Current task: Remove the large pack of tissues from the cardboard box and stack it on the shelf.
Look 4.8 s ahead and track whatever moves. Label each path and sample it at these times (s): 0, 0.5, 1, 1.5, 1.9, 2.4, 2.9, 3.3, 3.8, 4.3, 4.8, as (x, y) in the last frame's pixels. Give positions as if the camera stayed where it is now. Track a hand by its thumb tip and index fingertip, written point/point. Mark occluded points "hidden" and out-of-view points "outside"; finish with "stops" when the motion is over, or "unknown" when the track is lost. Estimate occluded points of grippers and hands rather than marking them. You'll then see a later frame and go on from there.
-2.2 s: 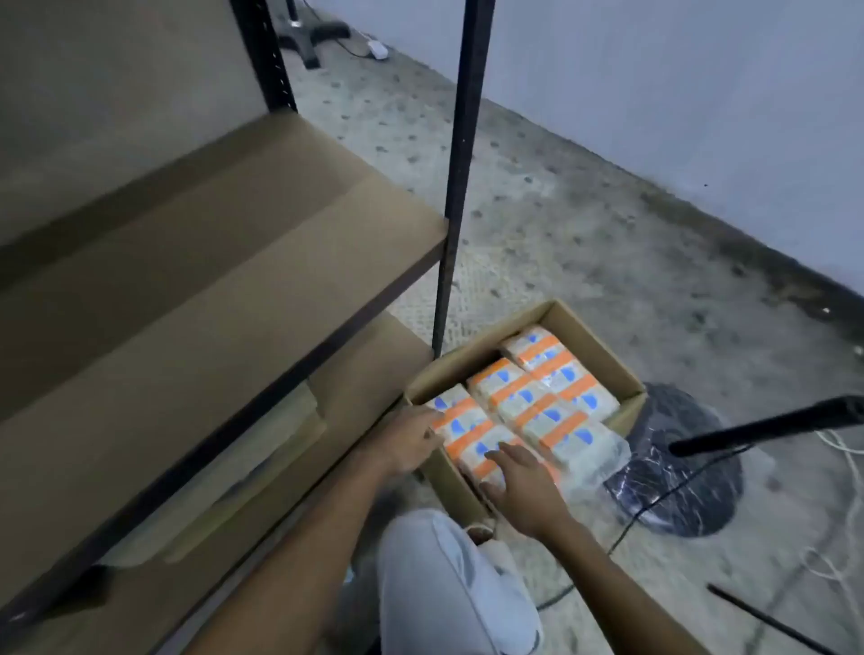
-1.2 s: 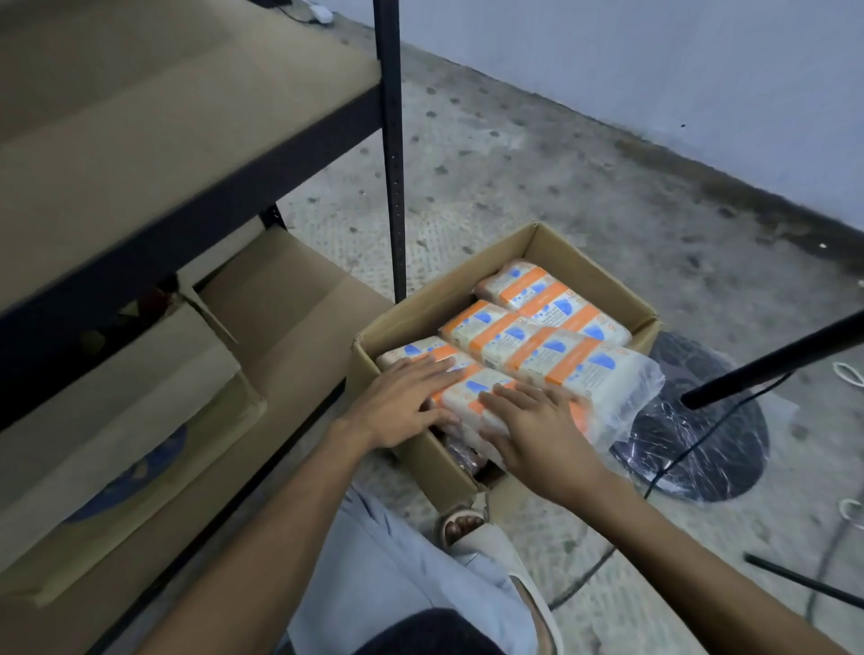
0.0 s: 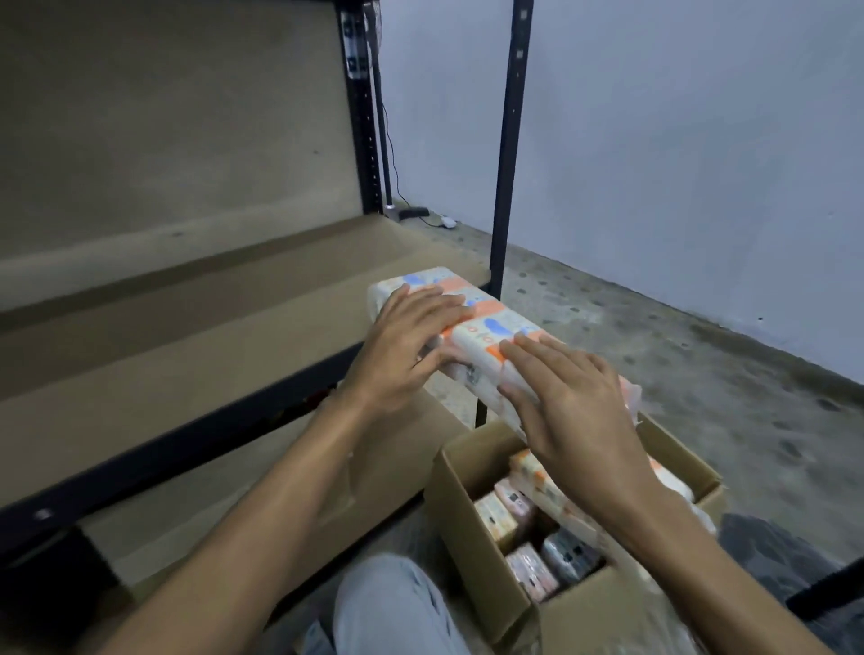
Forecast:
large tissue pack with orange end: (489, 340) (407, 300) (377, 280) (380, 271) (393, 249) (398, 231) stops
left hand: (459, 339)/(468, 303) (375, 296)/(385, 271) (314, 305)/(294, 270) (324, 305)/(314, 289) (335, 291)/(325, 278) (335, 288)/(326, 275) (336, 290)/(326, 276) (336, 289)/(326, 275) (337, 290)/(326, 278) (383, 311)/(378, 294) (527, 415)/(530, 383)
right hand: (508, 383)/(505, 349) (408, 326)/(408, 305) (357, 299)/(368, 276) (367, 293)/(367, 256) (380, 265)/(379, 237) (387, 242)/(388, 222) (387, 238)/(385, 214) (385, 239)/(387, 210) (400, 246)/(399, 217) (430, 293)/(425, 261) (557, 439)/(554, 415)

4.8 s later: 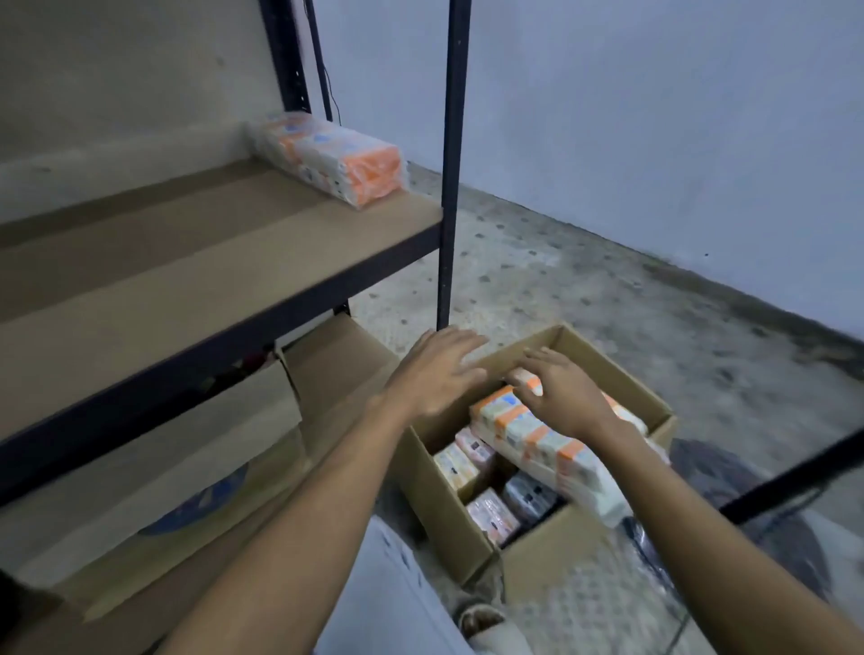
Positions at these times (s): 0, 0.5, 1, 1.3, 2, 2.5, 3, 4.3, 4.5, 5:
large orange-striped tissue pack with white end: (551, 454) (557, 448) (553, 451) (550, 449) (524, 331) (402, 252) (320, 232) (282, 206) (280, 185) (303, 124)
left hand: (484, 365)/(487, 331) (518, 458)/(527, 411) (520, 448)/(535, 409) (523, 438)/(528, 409) (477, 343)/(488, 292) (339, 259)/(351, 200) (243, 253)/(201, 179) (223, 264)/(203, 245) (223, 261)/(205, 242) (258, 239)/(243, 223)
right hand: (517, 388)/(513, 362) (552, 469)/(554, 426) (569, 483)/(562, 442) (564, 478)/(561, 436) (539, 385)/(541, 333) (406, 296)/(402, 240) (291, 262)/(287, 210) (276, 215)/(270, 175) (279, 192)/(275, 153) (309, 111)/(312, 81)

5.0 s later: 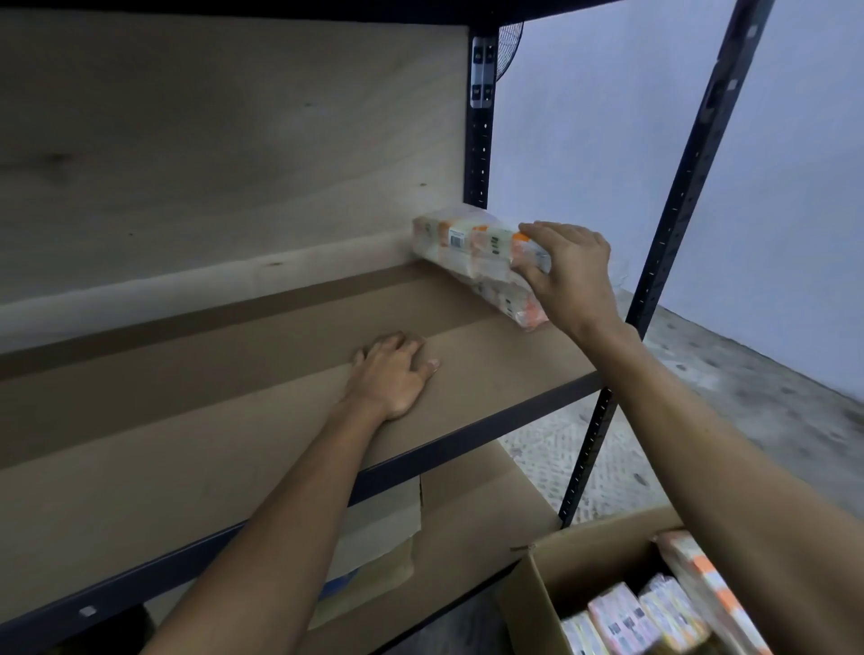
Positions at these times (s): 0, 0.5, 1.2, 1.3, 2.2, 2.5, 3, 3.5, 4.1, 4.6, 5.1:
large soft orange-striped tissue pack: (715, 594) (715, 594) (715, 594) (715, 594) (715, 594) (715, 594) (715, 594) (731, 612) (720, 611) (699, 574) (660, 455)
left hand: (434, 357)/(420, 335) (435, 354)/(422, 330) (435, 355)/(422, 331) (435, 355)/(422, 331) (446, 367)/(433, 344) (560, 412)/(555, 374) (724, 574)/(724, 527) (733, 633)/(746, 574) (755, 620)/(776, 579) (761, 606)/(764, 558) (738, 539)/(739, 471)
right hand: (515, 255)/(523, 227) (502, 261)/(514, 227) (499, 255)/(509, 221) (497, 256)/(509, 219) (544, 298)/(551, 253) (637, 394)/(635, 353) (761, 617)/(767, 573) outside/(774, 606) outside/(788, 602) (798, 642)/(787, 594) (786, 589)/(785, 528)

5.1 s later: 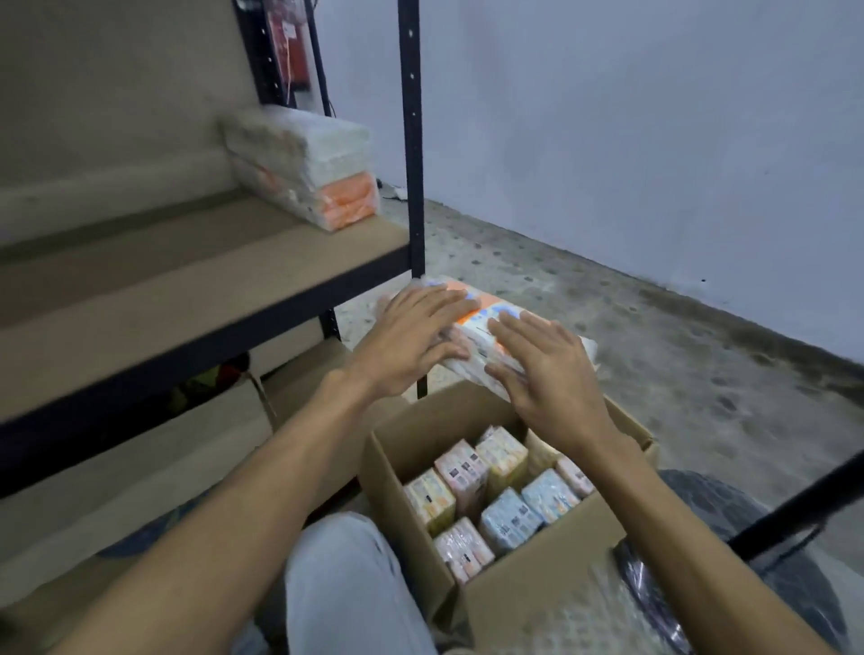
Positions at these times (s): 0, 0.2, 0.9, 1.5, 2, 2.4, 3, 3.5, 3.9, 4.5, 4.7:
large soft orange-striped tissue pack: (483, 335) (435, 289) (304, 261) (277, 245) (275, 243) (264, 223) (272, 96) (287, 100) (285, 98) (282, 97) (278, 95)
left hand: (468, 344)/(473, 298) (407, 303)/(415, 248) (246, 267)/(243, 211) (209, 280)/(189, 253) (207, 278)/(196, 259) (207, 277)/(198, 257) (223, 262)/(212, 248) stops
right hand: (492, 365)/(494, 326) (434, 327)/(435, 280) (260, 279)/(256, 238) (227, 276)/(238, 214) (249, 269)/(242, 222) (243, 238)/(236, 200) (261, 94)/(261, 59) (276, 109)/(278, 67) (271, 104)/(269, 70) (274, 98)/(275, 64) (278, 103)/(280, 66)

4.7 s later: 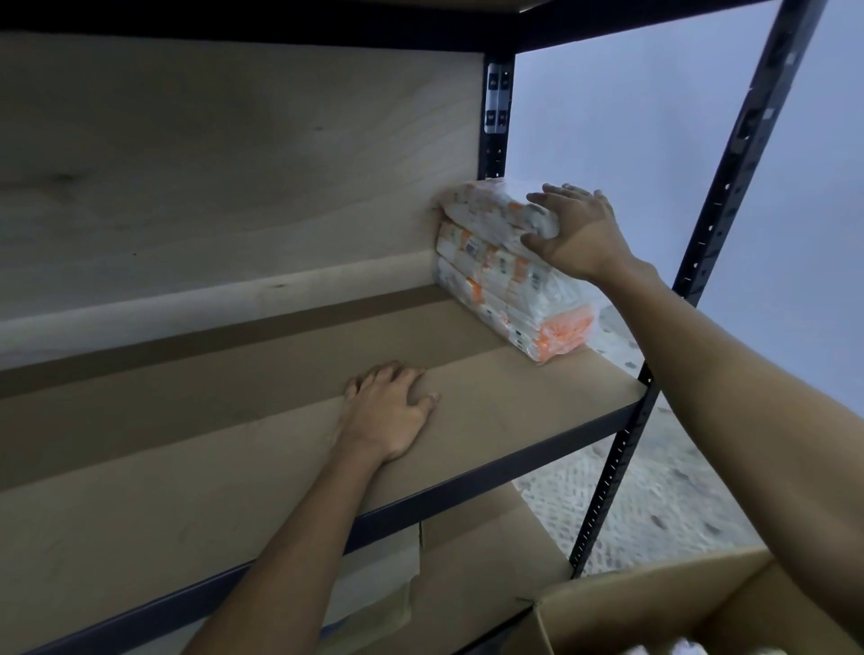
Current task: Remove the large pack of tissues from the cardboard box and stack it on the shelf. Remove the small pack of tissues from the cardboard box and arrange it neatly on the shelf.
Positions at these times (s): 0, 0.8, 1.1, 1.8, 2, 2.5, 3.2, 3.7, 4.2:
small pink tissue pack: outside outside outside outside outside outside outside outside (843, 587)
left hand: (433, 388)/(422, 365) (586, 496)/(580, 448) (681, 654)/(664, 587) outside outside outside outside (657, 648)/(648, 607) (612, 581)/(599, 521)
right hand: (523, 235)/(530, 197) (621, 459)/(613, 404) (674, 598)/(658, 538) outside/(616, 641) outside/(614, 652) outside outside/(679, 648) outside/(744, 609) (856, 591)/outside

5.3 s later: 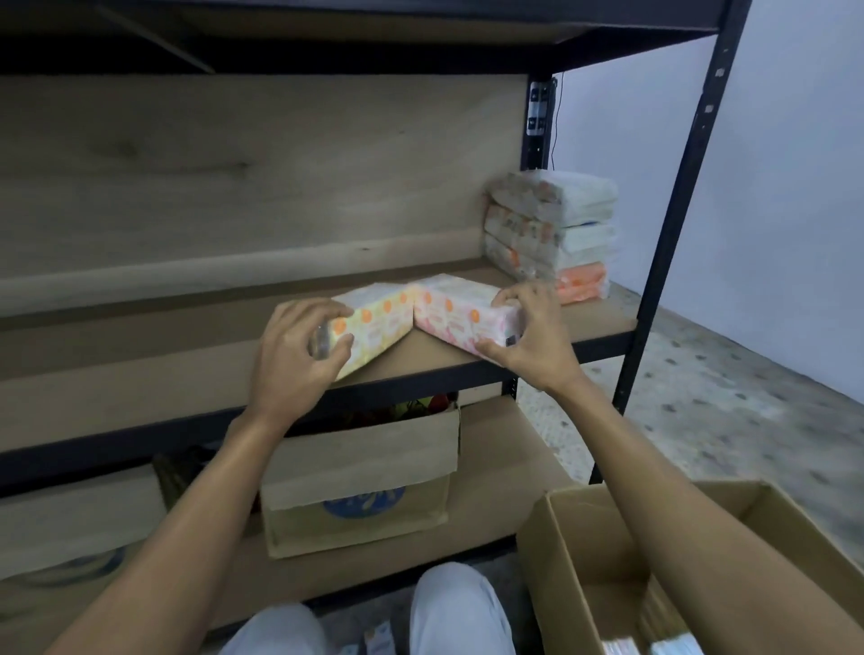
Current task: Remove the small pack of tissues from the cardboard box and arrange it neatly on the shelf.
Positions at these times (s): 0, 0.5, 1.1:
small yellow tissue pack: (365, 324) (340, 325) (316, 325)
left hand: (351, 335)/(350, 315) (288, 352)/(307, 312) (354, 323)/(343, 283)
right hand: (477, 346)/(494, 305) (491, 333)/(489, 284) (443, 320)/(447, 277)

